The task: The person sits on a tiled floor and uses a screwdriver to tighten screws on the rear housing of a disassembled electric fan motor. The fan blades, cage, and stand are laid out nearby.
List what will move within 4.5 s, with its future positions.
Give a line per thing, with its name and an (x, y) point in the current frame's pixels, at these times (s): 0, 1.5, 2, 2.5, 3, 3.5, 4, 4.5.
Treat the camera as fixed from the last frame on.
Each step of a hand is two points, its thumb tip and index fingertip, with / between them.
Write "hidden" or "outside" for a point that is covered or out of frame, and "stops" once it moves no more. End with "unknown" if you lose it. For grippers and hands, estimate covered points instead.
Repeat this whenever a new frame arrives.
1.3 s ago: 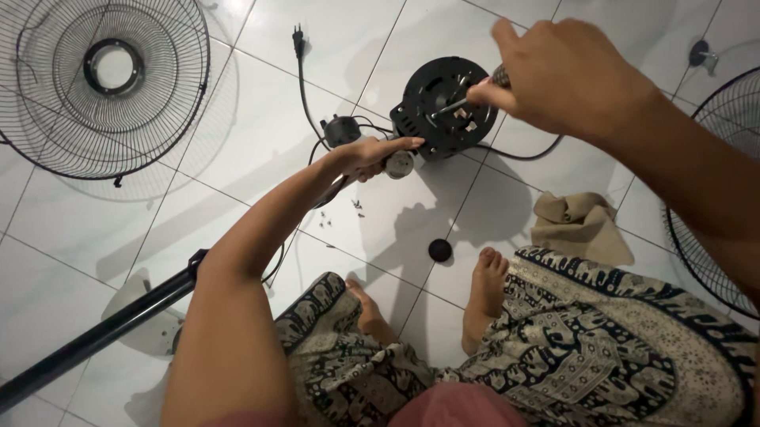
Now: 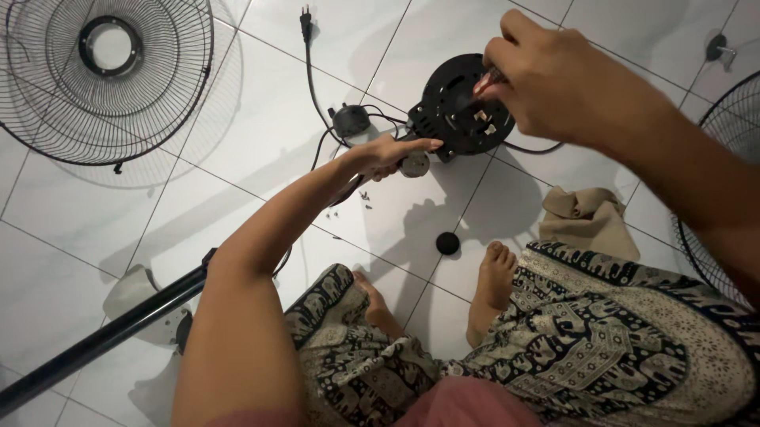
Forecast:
black fan motor with stand pole: (467, 104) (462, 108) (464, 121) (455, 135) (463, 136) (454, 131) (456, 130) (457, 136)
red-handled screwdriver: (489, 83) (525, 149) (470, 254) (378, 255) (390, 229) (352, 254) (426, 233) (527, 203)
left hand: (435, 144)/(402, 168) (430, 135)/(400, 171) (424, 158)/(412, 179) (419, 175)/(397, 194) (419, 180)/(396, 198) (411, 176)/(399, 190) (416, 176)/(398, 193) (417, 178)/(397, 199)
right hand: (488, 92)/(505, 67) (543, 167)/(559, 177) (481, 267)/(481, 256) (389, 250)/(375, 228) (401, 232)/(389, 217) (362, 248)/(348, 233) (332, 238)/(327, 232) (494, 211)/(493, 210)

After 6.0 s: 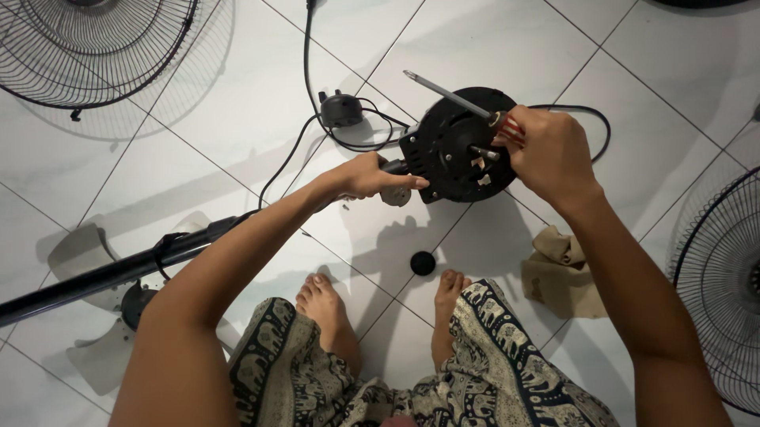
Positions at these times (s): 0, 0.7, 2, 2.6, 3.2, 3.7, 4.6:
red-handled screwdriver: (492, 119) (490, 126) (572, 101) (539, 114) (571, 138) (616, 134) hidden
left hand: (419, 189)/(389, 197) (421, 189)/(385, 198) (423, 181)/(389, 195) (420, 171)/(395, 190) (419, 167)/(377, 193) (419, 164)/(400, 185) (408, 161)/(421, 162)
right hand: (495, 136)/(511, 131) (500, 140)/(505, 142) (553, 123)/(561, 132) (506, 128)/(512, 122) (571, 153)/(578, 150) (585, 180)/(603, 170) (304, 219)/(302, 205)

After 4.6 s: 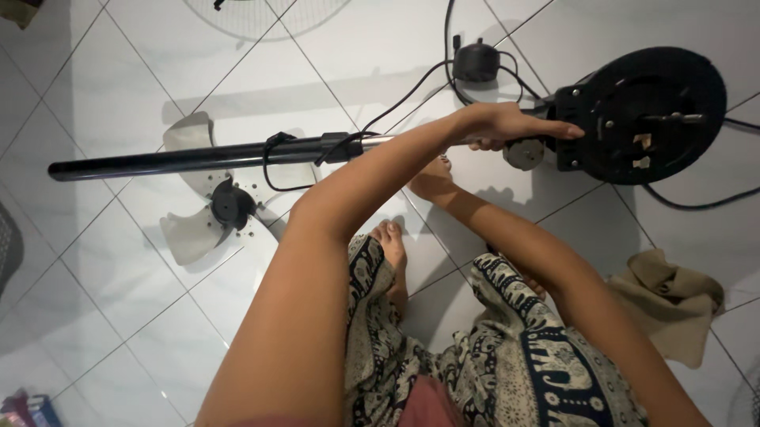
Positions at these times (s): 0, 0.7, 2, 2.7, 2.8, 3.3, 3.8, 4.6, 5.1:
red-handled screwdriver: hidden outside (665, 60) outside (745, 204) (526, 187) (412, 178) (735, 205) (697, 146)
left hand: (567, 131)/(565, 139) (581, 142)/(518, 163) (586, 138)/(519, 155) (583, 137)/(516, 159) (581, 132)/(520, 155) (576, 131)/(569, 133) (574, 126)/(557, 136) (578, 139)/(514, 153) (584, 135)/(516, 151)
right hand: (403, 170)/(404, 155) (715, 201)/(708, 203) (648, 102)/(672, 105) (730, 119)/(747, 149) (686, 209)/(679, 212) (422, 171)/(415, 156) (422, 172)/(423, 167) (672, 191)/(671, 191) (659, 148)/(659, 146)

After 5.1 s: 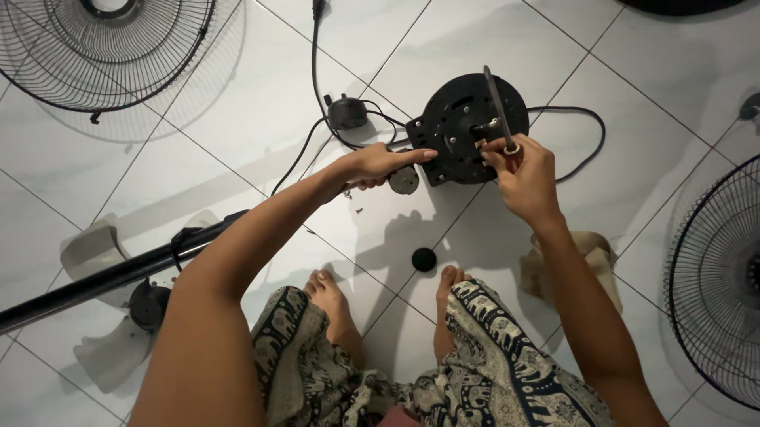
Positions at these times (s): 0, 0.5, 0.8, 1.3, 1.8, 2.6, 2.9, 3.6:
black fan motor with stand pole: (471, 129) (470, 130) (470, 131) (474, 134) (472, 136) (474, 126) (466, 142) (461, 145)
red-handled screwdriver: (511, 145) (511, 141) (509, 135) (562, 132) (541, 118) (541, 123) (525, 132) (525, 131)
left hand: (429, 157)/(386, 182) (428, 158)/(385, 183) (428, 159)/(386, 185) (429, 161)/(385, 184) (422, 168)/(395, 184) (426, 158)/(403, 187) (423, 165)/(378, 194) (412, 169)/(393, 195)
right hand: (486, 152)/(486, 151) (485, 145)/(484, 145) (480, 151)/(486, 149) (526, 119)/(541, 109) (517, 114)/(515, 119) (522, 119)/(519, 125) (504, 130)/(504, 141) (501, 131)/(502, 145)

